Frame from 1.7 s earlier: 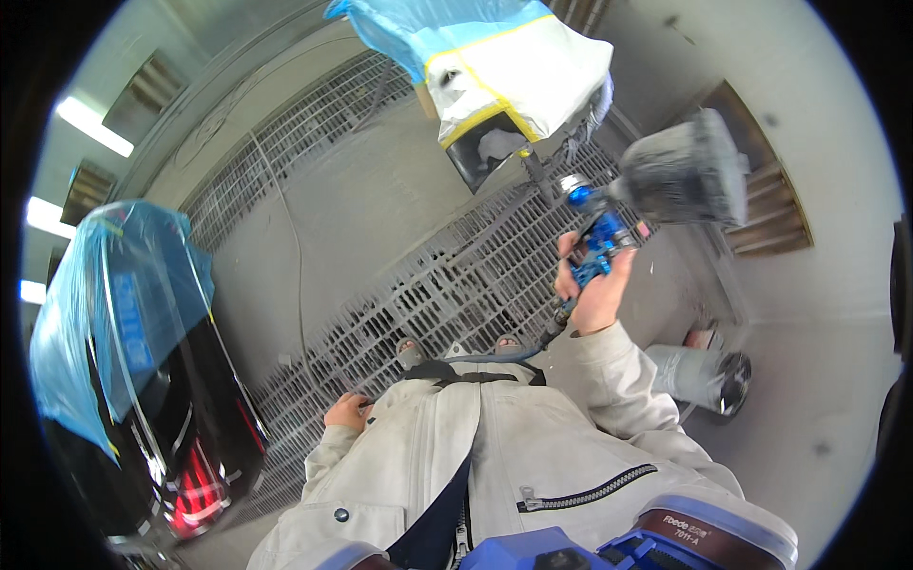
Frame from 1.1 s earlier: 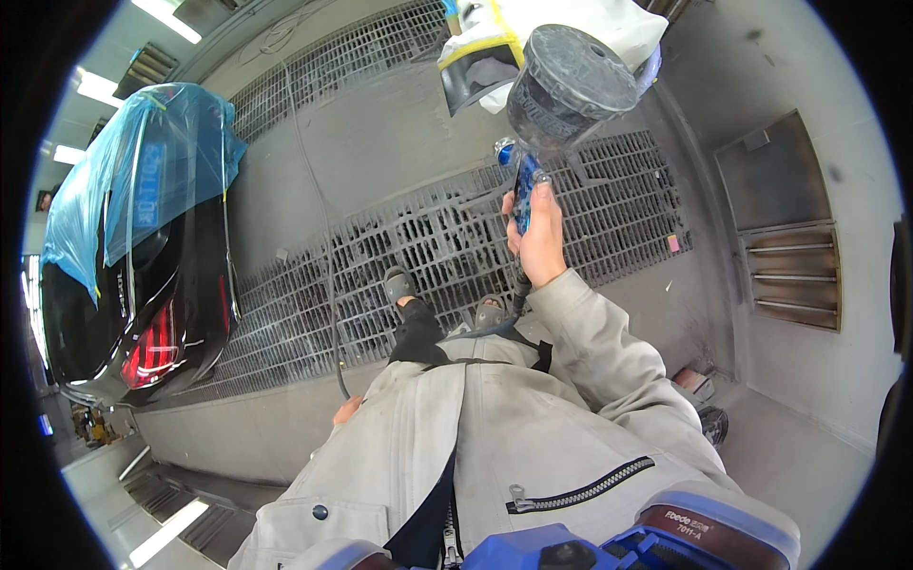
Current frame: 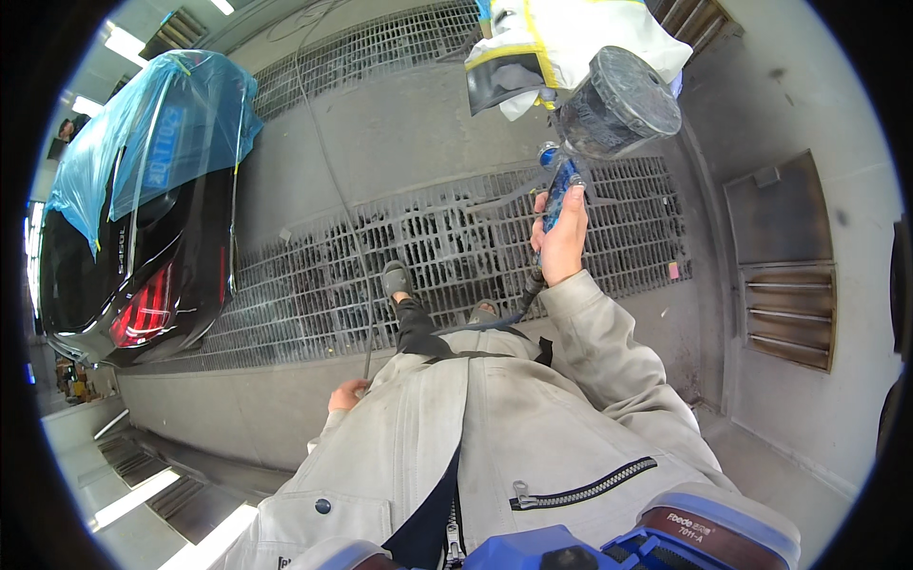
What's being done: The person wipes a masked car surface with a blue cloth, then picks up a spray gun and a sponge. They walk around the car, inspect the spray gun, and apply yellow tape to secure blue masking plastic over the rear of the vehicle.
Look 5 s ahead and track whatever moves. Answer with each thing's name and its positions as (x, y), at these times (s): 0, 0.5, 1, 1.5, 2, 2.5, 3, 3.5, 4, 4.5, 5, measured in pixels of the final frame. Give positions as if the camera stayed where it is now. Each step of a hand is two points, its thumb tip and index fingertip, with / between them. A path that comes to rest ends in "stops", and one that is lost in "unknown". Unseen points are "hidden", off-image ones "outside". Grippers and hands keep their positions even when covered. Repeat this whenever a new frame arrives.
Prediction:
blue spray gun with gray cup: (571, 157) (575, 155) (593, 154) (608, 157) (594, 159) (566, 143) (534, 123) (462, 66) outside outside outside
gray air hose: (456, 329) (457, 329) (458, 327) (474, 319) (478, 318) (459, 301) (444, 271) (406, 259) (369, 210) (373, 161) (368, 51)
left hand: (369, 393)/(366, 384) (373, 391)/(367, 382) (372, 383)/(367, 376) (386, 377)/(379, 370) (385, 375)/(380, 367) (354, 333)/(351, 327) (337, 289)/(339, 283) (301, 253)/(298, 247) (289, 214)/(289, 216) (301, 165)/(303, 171) (301, 10)/(299, 12)
right hand: (582, 185)/(542, 196) (590, 184)/(546, 194) (613, 183)/(565, 190) (630, 186)/(583, 192) (620, 184)/(573, 189) (593, 172)/(546, 177) (560, 165)/(512, 168) (476, 110)/(467, 102) outside outside outside

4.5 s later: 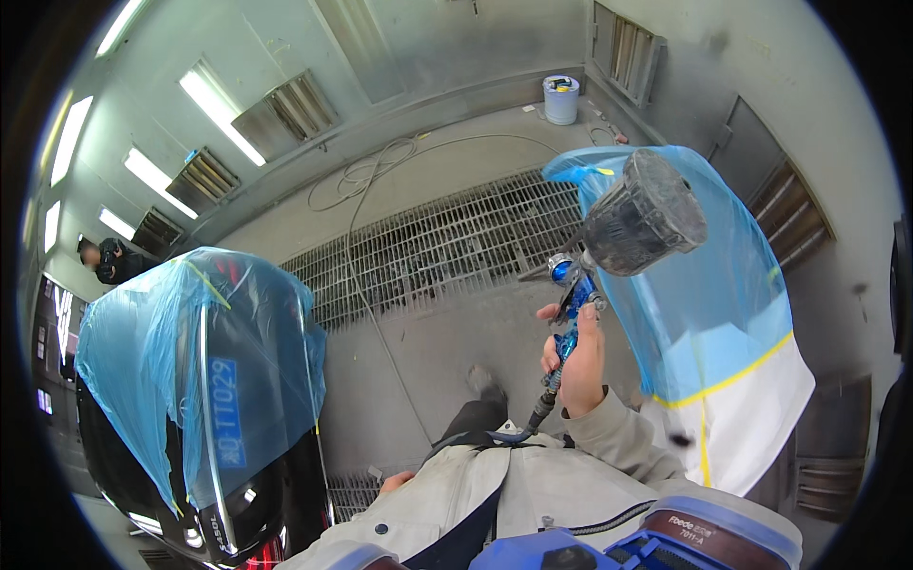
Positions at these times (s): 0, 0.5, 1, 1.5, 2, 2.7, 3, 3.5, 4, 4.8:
blue spray gun with gray cup: (585, 271) (436, 36) outside outside outside outside (457, 1) stops
gray air hose: (478, 435) (428, 234) (440, 98) (441, 92) (456, 55) (459, 79) (454, 98) (415, 162) stops
pale yellow cloth: hidden hidden hidden hidden (390, 139) (399, 155) (403, 163) (400, 225) (334, 214) (300, 211)
left hand: (419, 479)/(417, 476) (371, 264)/(368, 263) (394, 108)/(394, 105) (408, 141)/(406, 141) (388, 128)/(386, 133) (413, 169)/(414, 178) (393, 160)/(394, 167) (385, 228)/(389, 231) (324, 214)/(323, 220) (289, 241)/(294, 241)
right hand: (591, 303)/(554, 309) (519, 125)/(507, 134) (521, 42)/(512, 51) (486, 14)/(479, 23) outside/(465, 7) (472, 17)/(476, 20) (480, 23)/(488, 28) (480, 34)/(487, 35) (406, 120)/(413, 122) (239, 183)/(244, 181)

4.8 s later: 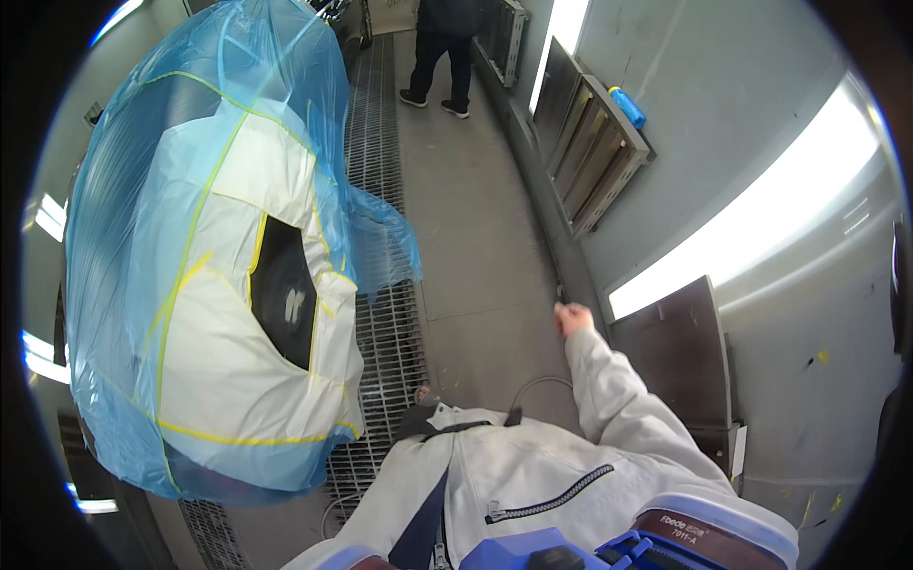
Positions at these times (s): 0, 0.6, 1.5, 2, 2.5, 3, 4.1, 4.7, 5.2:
pale yellow cloth: (415, 519) (431, 477) (452, 522) outside outside outside hidden (64, 352) (81, 259)
blue masking film roll with yellow tape: (626, 107) (623, 105) (384, 364) outside outside outside hidden (98, 480) (90, 457)
blue masking sheet with yellow taped edge: hidden hidden hidden hidden hidden hidden hidden (78, 408) (97, 394)
left hand: (380, 483)/(380, 489) (412, 452)/(415, 464) (420, 516)/(404, 518) outside outside outside unknown
right hand: (557, 304)/(559, 318) (626, 119)/(640, 117) (406, 356)/(396, 353) outside outside outside (106, 506)/(109, 501) (119, 489)/(122, 488) (112, 468)/(115, 471)

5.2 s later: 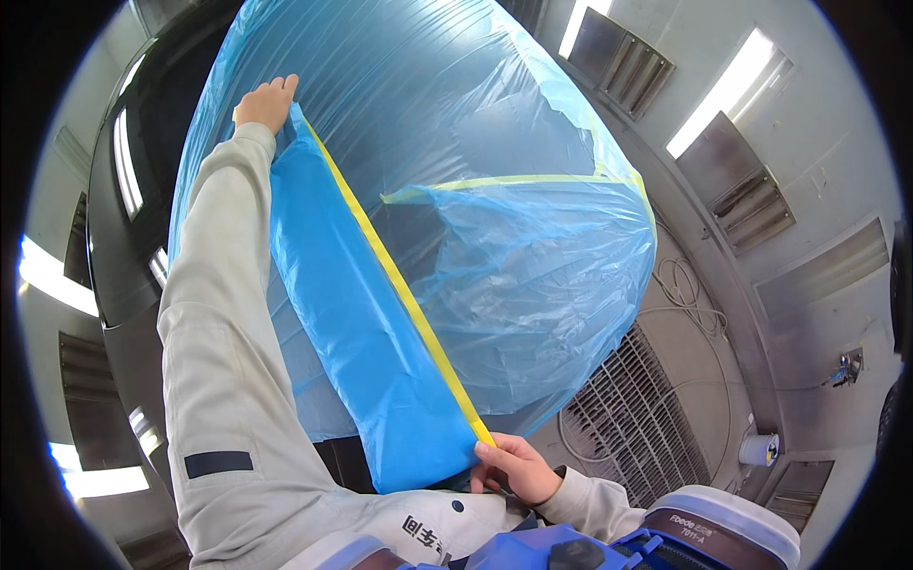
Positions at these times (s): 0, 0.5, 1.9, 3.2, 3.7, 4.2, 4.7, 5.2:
pale yellow cloth: (237, 113) (228, 125) (383, 439) (345, 434) (345, 434) hidden hidden hidden
blue masking film roll with yellow tape: (435, 466) (439, 464) (476, 472) (467, 459) (478, 466) (466, 450) (464, 452) (450, 450)
blue masking sheet with yellow taped edge: (364, 306) (357, 304) (423, 399) (424, 436) (440, 442) (430, 438) (420, 428) (397, 408)
left hand: (277, 100)/(287, 81) (273, 101)/(283, 79) (402, 398)/(446, 358) (433, 458)/(466, 424) (428, 457)/(460, 424) (444, 454)/(466, 427) (442, 457)/(462, 436) (436, 438)/(444, 422)
right hand: (479, 443)/(469, 459) (481, 433)/(467, 448) (484, 467)/(487, 460) (471, 446)/(475, 444) (478, 460)/(481, 456) (468, 449)/(468, 442) (468, 441)/(469, 442) (461, 433)/(456, 438)

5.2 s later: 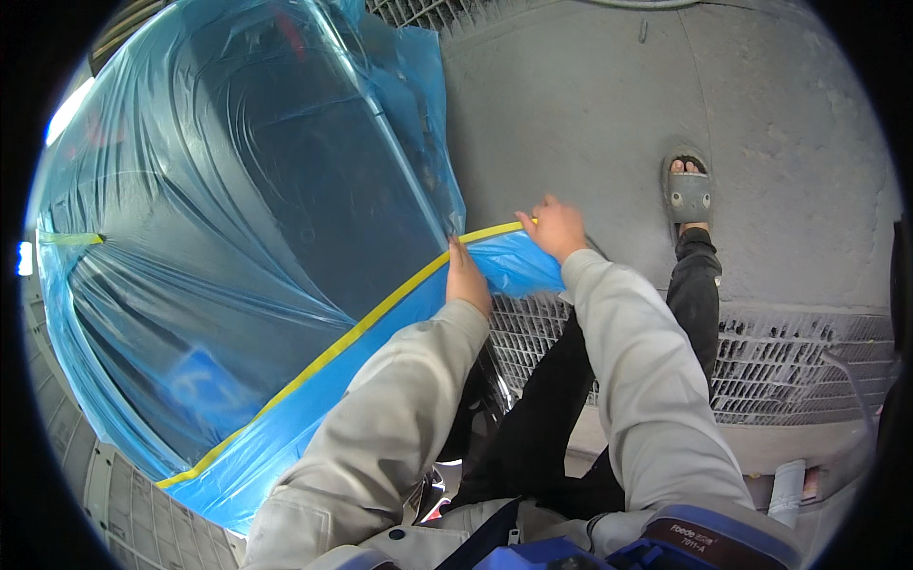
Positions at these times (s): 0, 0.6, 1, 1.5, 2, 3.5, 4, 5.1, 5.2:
blue masking film roll with yellow tape: (546, 245) (518, 264) (598, 236) (709, 208) (823, 350) hidden hidden hidden hidden
blue masking sheet with yellow taped edge: (342, 368) (337, 378) (361, 361) (322, 412) (266, 441) hidden hidden (254, 492) (254, 492)
left hand: (480, 281)/(466, 250) (477, 275)/(465, 260) (572, 255)/(566, 255) (634, 273)/(620, 282) (519, 305)/(512, 291) unknown
right hand: (519, 214)/(536, 219) (512, 269)/(527, 251) (591, 241)/(599, 228) (715, 185)/(723, 196) (857, 324)/(850, 340) unknown

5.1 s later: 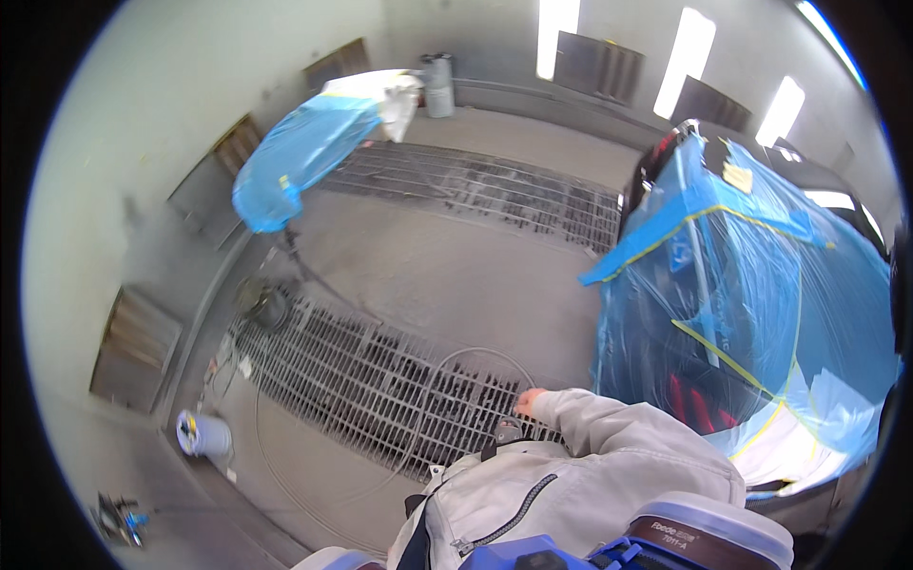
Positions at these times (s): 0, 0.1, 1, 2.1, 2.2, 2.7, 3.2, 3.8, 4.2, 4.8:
blue masking sheet with yellow taped edge: (678, 217) (678, 217) (678, 217) (738, 240) (738, 250) (741, 245) (742, 240) (741, 206) (718, 173) (701, 157)
left hand: (391, 518)/(384, 516) (395, 501)/(389, 500) (432, 241)/(427, 243) (724, 202)/(728, 197) (728, 208)/(732, 207) (736, 197)/(732, 213) (742, 195)/(737, 206) (733, 156)/(731, 166) (727, 149)/(725, 156) (693, 98)/(696, 111)
right hand: (514, 416)/(523, 411) (521, 387)/(528, 385) (725, 198)/(725, 205) (752, 247)/(755, 263) (737, 235)/(736, 254) (718, 192)/(718, 202) (717, 168)/(718, 171) (715, 154)/(709, 159) (676, 93)/(672, 101) (653, 116)/(643, 119)

